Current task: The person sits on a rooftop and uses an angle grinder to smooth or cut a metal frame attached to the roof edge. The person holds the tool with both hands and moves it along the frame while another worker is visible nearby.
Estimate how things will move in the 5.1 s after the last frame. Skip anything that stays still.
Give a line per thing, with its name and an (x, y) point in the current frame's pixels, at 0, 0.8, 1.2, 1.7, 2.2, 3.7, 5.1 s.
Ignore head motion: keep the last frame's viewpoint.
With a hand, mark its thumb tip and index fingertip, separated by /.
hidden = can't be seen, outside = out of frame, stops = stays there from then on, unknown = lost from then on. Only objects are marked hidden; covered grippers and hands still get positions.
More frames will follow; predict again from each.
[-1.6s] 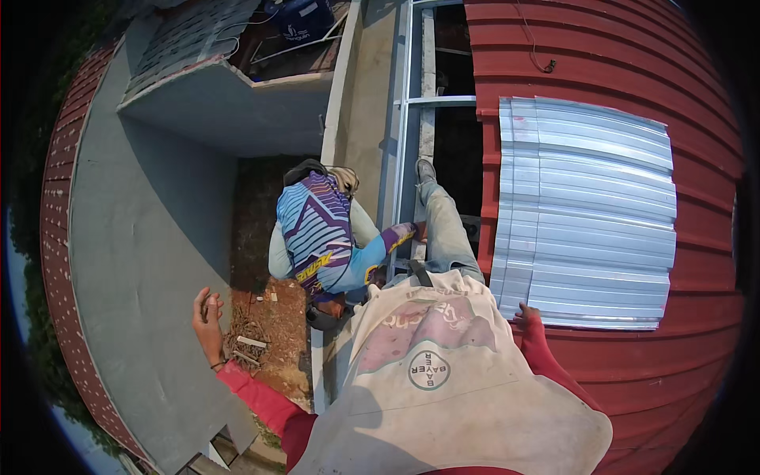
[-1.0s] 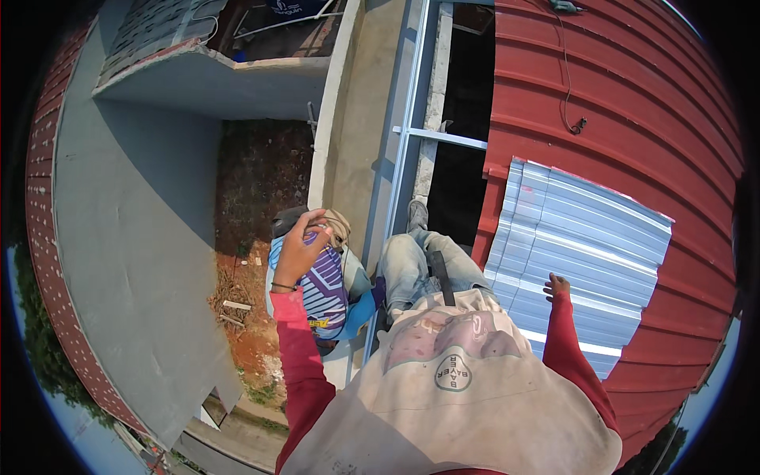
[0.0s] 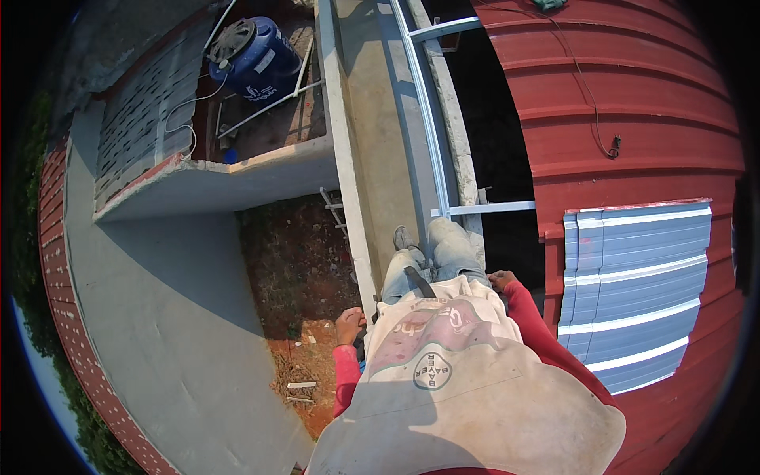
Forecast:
teal corded angle grinder: hidden (513, 316) (513, 316) (513, 316) (513, 316) (513, 316) (493, 260)
left hand: (359, 308)/(359, 307) (344, 181)/(344, 188) (322, 142)/(322, 143) (398, 66)/(394, 69) (435, 77)/(431, 79) (507, 309)/(506, 301) (489, 255)/(481, 260)
right hand: (485, 274)/(488, 276) (460, 219)/(458, 226) (456, 212)/(453, 218) (389, 221)/(382, 224) (357, 193)/(352, 194) (494, 319)/(490, 330) (467, 315)/(472, 311)

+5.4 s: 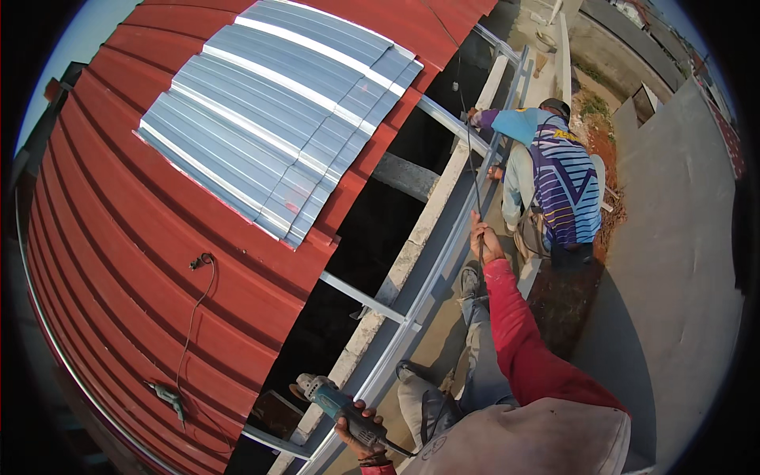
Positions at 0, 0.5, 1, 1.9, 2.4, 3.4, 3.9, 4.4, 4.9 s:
teal corded angle grinder: (338, 406) outside (303, 463) (378, 462) (496, 435) (409, 375) (407, 368) (415, 349) (422, 342)
left hand: (340, 420)/(351, 397) outside outside/(307, 455) outside/(378, 471) (333, 466)/(318, 454) (405, 377)/(405, 394) (406, 375)/(396, 387) (412, 363)/(398, 356) (434, 353)/(407, 359)
right hand: (485, 217)/(477, 210) (393, 353)/(390, 350) outside (370, 469)/(363, 458) (503, 430)/(493, 428) (426, 369)/(407, 369) (415, 361)/(406, 369) (409, 351)/(409, 354) (417, 349)/(411, 350)

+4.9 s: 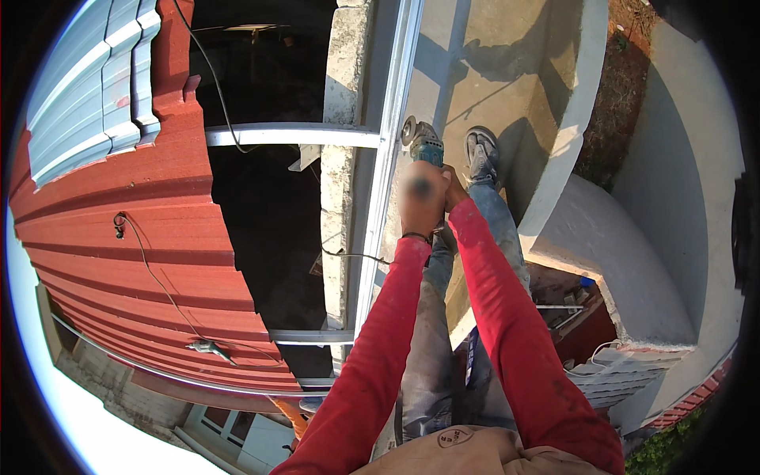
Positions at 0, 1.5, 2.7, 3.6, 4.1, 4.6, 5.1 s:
teal corded angle grinder: (427, 154) (427, 150) (423, 160) (424, 163) (425, 167) (423, 170) (431, 205)
left hand: (449, 177)/(411, 188) (446, 161)/(415, 187) (443, 175)/(412, 194) (438, 186)/(413, 198) (438, 190)/(413, 201) (434, 196)/(412, 202) (437, 239)/(416, 220)
right hand: (421, 170)/(414, 171) (425, 163)/(416, 162) (421, 173)/(413, 171) (418, 177)/(412, 176) (420, 180)/(412, 178) (416, 182)/(408, 179) (416, 209)/(430, 200)

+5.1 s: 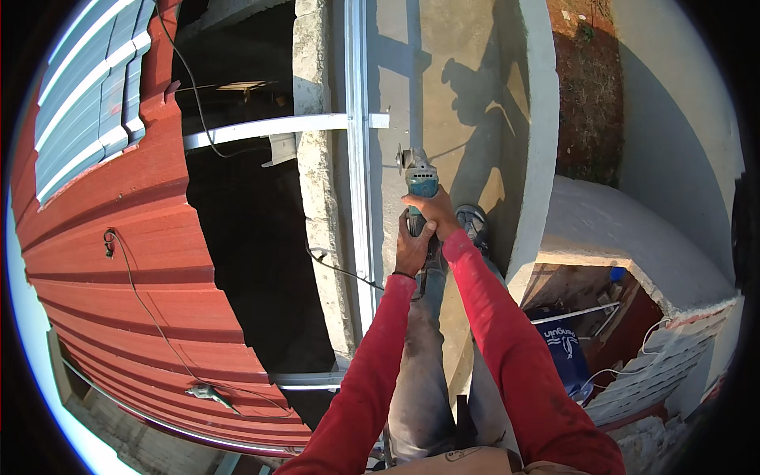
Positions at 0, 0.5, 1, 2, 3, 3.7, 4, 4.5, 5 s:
teal corded angle grinder: (422, 190) (403, 169) (381, 157) (380, 154) (376, 155) stops
left hand: (432, 220)/(409, 213) (410, 196)/(387, 178) (391, 178)/(363, 161) (391, 173)/(365, 156) (383, 175)/(360, 158) (380, 175)/(358, 157) (379, 174)/(361, 156) (377, 173)/(356, 156) (374, 173)/(355, 156)
right hand: (405, 197)/(422, 190) (391, 182)/(405, 168) (371, 167)/(383, 148) (368, 162)/(378, 143) stops

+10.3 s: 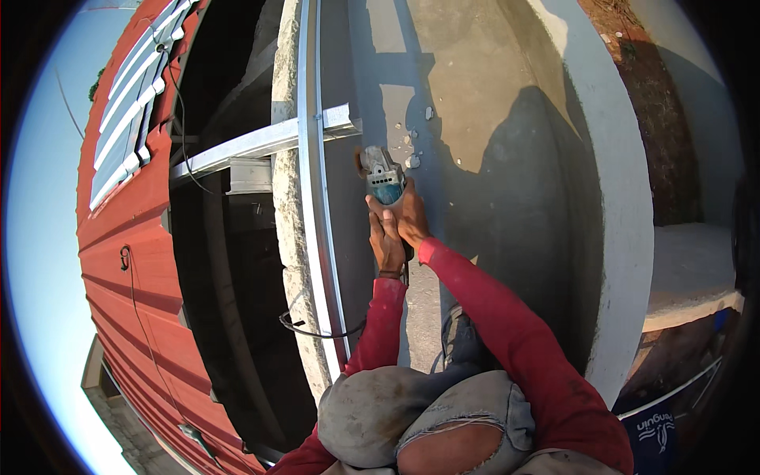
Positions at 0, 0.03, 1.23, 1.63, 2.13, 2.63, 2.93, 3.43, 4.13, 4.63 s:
teal corded angle grinder: (386, 192) (391, 191) (404, 198) (399, 189) (387, 191) (382, 189) (372, 187) (370, 180) (365, 181) (359, 182)
left hand: (376, 211)/(375, 202) (379, 211)/(382, 205) (421, 216)/(409, 227) (408, 205)/(410, 209) (395, 208)/(403, 208) (393, 206)/(396, 205) (382, 205)/(379, 209) (374, 205)/(371, 207) (366, 204)/(364, 205) (360, 206)/(360, 205)
right hand: (369, 196)/(392, 185) (375, 192)/(397, 188) (407, 102)/(416, 102) (424, 168)/(408, 173) (410, 174)/(385, 186) (406, 167)/(380, 180) (375, 178)/(378, 181) (356, 185)/(371, 177) (349, 186)/(370, 178) (346, 185)/(369, 178)

